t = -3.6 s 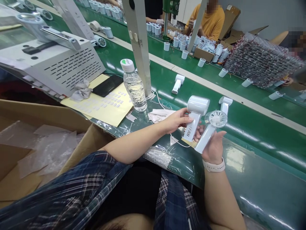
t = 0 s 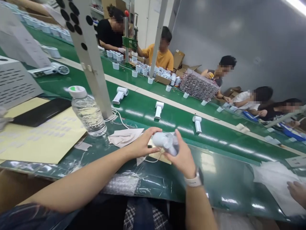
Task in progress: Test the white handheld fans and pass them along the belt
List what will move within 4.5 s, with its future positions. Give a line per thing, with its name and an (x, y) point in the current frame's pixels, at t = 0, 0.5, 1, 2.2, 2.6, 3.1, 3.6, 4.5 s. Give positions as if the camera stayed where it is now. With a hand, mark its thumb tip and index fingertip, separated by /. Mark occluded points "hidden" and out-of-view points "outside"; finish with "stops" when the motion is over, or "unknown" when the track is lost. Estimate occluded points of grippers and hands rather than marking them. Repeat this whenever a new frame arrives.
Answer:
white handheld fan: (162, 141) (203, 154) (232, 162) stops
white handheld fan: (172, 146) (210, 159) (237, 170) (237, 170) (237, 170) (237, 170) (237, 170) hidden
white handheld fan: (197, 123) (197, 123) hidden (151, 124) (148, 120) (147, 121) stops
white handheld fan: (158, 110) (158, 110) (158, 110) (142, 126) (138, 122) (136, 124) (131, 121) (136, 122)
white charging cable: (151, 160) (151, 160) (151, 160) (148, 161) (134, 172) (132, 168) (135, 162) (143, 160)
left hand: (159, 150)/(160, 133) (160, 155)/(164, 147) (161, 154)/(164, 146) (138, 117)/(149, 125) (129, 114)/(145, 124) (128, 121)/(144, 128) (119, 114)/(139, 126) (132, 120)/(147, 122)

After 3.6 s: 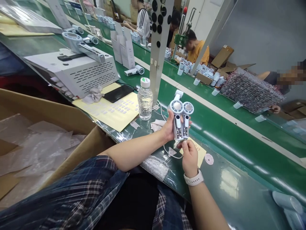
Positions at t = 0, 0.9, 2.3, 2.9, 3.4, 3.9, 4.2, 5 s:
white handheld fan: (187, 118) (188, 119) (208, 136) (205, 136) (205, 138) stops
white handheld fan: (177, 117) (181, 119) (193, 125) stops
white charging cable: (170, 154) (176, 154) (178, 151) stops
left hand: (169, 108)/(180, 122) (179, 116)/(188, 121) (195, 138)/(191, 128) (194, 138)/(192, 128) (195, 133)/(191, 128) (194, 134)/(192, 128) (193, 133)/(192, 127) (196, 137)/(190, 126)
right hand: (183, 142)/(180, 148) (196, 142)/(191, 142) (197, 143)/(199, 137) (196, 142)/(198, 136) (199, 142)/(199, 140) (198, 140)/(198, 137) (198, 140)/(198, 137) (208, 141)/(201, 141)

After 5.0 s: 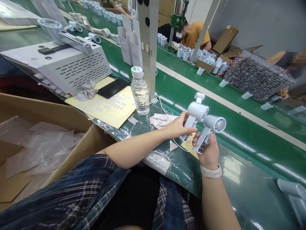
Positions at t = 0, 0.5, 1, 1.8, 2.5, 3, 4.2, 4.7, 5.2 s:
white handheld fan: (209, 132) (211, 133) (205, 133) (210, 136) (211, 135) (211, 136) (211, 142) (219, 152) (227, 163)
white handheld fan: (195, 118) (198, 121) (191, 121) (195, 122) (199, 123) (198, 125) (194, 129) (189, 129) (181, 130)
left hand: (198, 129)/(191, 118) (195, 124)/(193, 119) (196, 130)/(195, 123) (190, 125)/(192, 120) (195, 126)/(191, 121) (196, 123)/(190, 121) (192, 127)/(198, 123) unknown
right hand: (211, 133)/(204, 133) (217, 134)/(208, 127) (210, 133)/(203, 130) (214, 135)/(209, 131) (214, 132)/(213, 127) (213, 134)/(211, 127) (197, 144)/(214, 134) unknown

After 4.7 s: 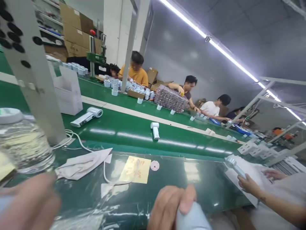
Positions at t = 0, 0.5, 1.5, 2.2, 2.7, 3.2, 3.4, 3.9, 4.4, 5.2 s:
white handheld fan: (147, 160) (158, 166) hidden hidden hidden hidden hidden hidden (192, 169) (192, 169)
white handheld fan: (111, 153) (96, 159) hidden hidden hidden hidden hidden hidden (176, 166) (176, 166)
white handheld fan: (155, 130) (155, 130) (155, 130) (160, 125) (122, 113) (118, 114) (123, 116) (127, 122) (120, 144) (116, 136)
white handheld fan: (87, 116) (87, 116) (87, 116) (87, 116) (87, 116) (91, 113) (98, 115) (100, 121) (91, 149) (70, 142)

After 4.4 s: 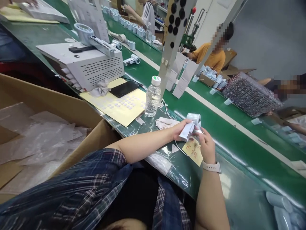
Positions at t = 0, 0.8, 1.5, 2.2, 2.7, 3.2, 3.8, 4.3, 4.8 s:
white handheld fan: (197, 128) (199, 122) (203, 123) (195, 113) (197, 114) (195, 114) (198, 114) (194, 113) (204, 124)
white handheld fan: (190, 126) (192, 117) (198, 121) (193, 113) (198, 112) (192, 112) (199, 112) (191, 111) (202, 119)
white charging cable: (180, 149) (180, 149) (179, 149) (171, 150) (173, 149) (174, 149) (175, 148) (172, 147) (178, 154)
white wiping cloth: (165, 123) (165, 123) (165, 123) (165, 123) (165, 123) (165, 123) (165, 123) (165, 123) (177, 131)
left hand: (192, 121)/(197, 127) (184, 111)/(197, 117) (194, 116)/(195, 124) (179, 100)/(187, 115) (181, 108)/(188, 119) (179, 104)/(187, 118) (182, 112)/(190, 122) (179, 105)/(188, 117) (184, 114)/(193, 128)
right hand: (199, 133)/(194, 133) (187, 139)/(183, 137) (198, 139)/(197, 142) (182, 137)/(181, 140) (183, 136)/(183, 141) (185, 135)/(182, 139) (190, 134)/(188, 140) (178, 135)/(178, 129) unknown

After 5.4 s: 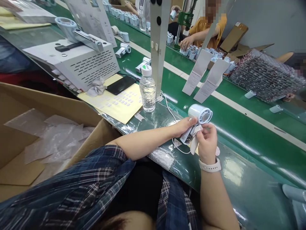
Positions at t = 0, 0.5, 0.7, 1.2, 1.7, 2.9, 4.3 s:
left hand: (194, 118)/(200, 128) (195, 120)/(200, 127) (196, 120)/(200, 128) (196, 121)/(201, 128) (194, 118)/(201, 128) (190, 113)/(198, 126) (190, 108)/(200, 122)
right hand: (196, 129)/(202, 126) (197, 130)/(200, 127) (196, 131)/(201, 128) (196, 131)/(200, 128) (196, 131)/(200, 131) (201, 131)/(204, 129) (197, 132)/(194, 130)

